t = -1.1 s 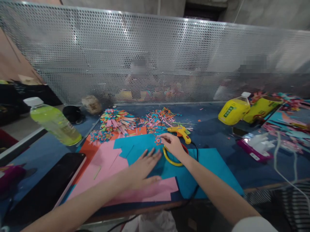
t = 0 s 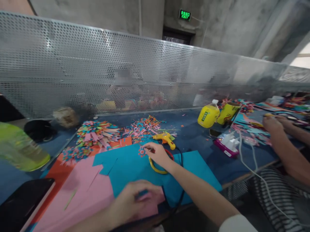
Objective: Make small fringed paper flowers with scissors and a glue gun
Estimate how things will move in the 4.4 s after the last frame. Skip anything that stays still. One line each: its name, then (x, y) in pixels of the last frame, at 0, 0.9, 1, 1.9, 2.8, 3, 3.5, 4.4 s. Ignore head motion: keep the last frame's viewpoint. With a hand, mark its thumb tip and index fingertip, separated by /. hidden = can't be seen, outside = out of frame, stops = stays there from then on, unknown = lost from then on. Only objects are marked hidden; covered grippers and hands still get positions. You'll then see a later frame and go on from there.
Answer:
small pink and blue paper flower: (142, 151) (142, 152) (141, 154) (137, 163) (137, 162) (137, 162) (137, 162) (136, 159)
left hand: (155, 203)/(162, 195) (136, 172)/(140, 167) (134, 170)/(137, 161) (135, 166)/(135, 158) (134, 166)/(134, 158) (134, 165)/(134, 158) (136, 167)/(135, 159) (130, 163)/(129, 155)
right hand: (145, 149)/(142, 148) (145, 153)/(141, 151) (145, 153)/(142, 151) (140, 163)/(140, 160) (140, 164)/(142, 162) (140, 164)/(141, 161) stops

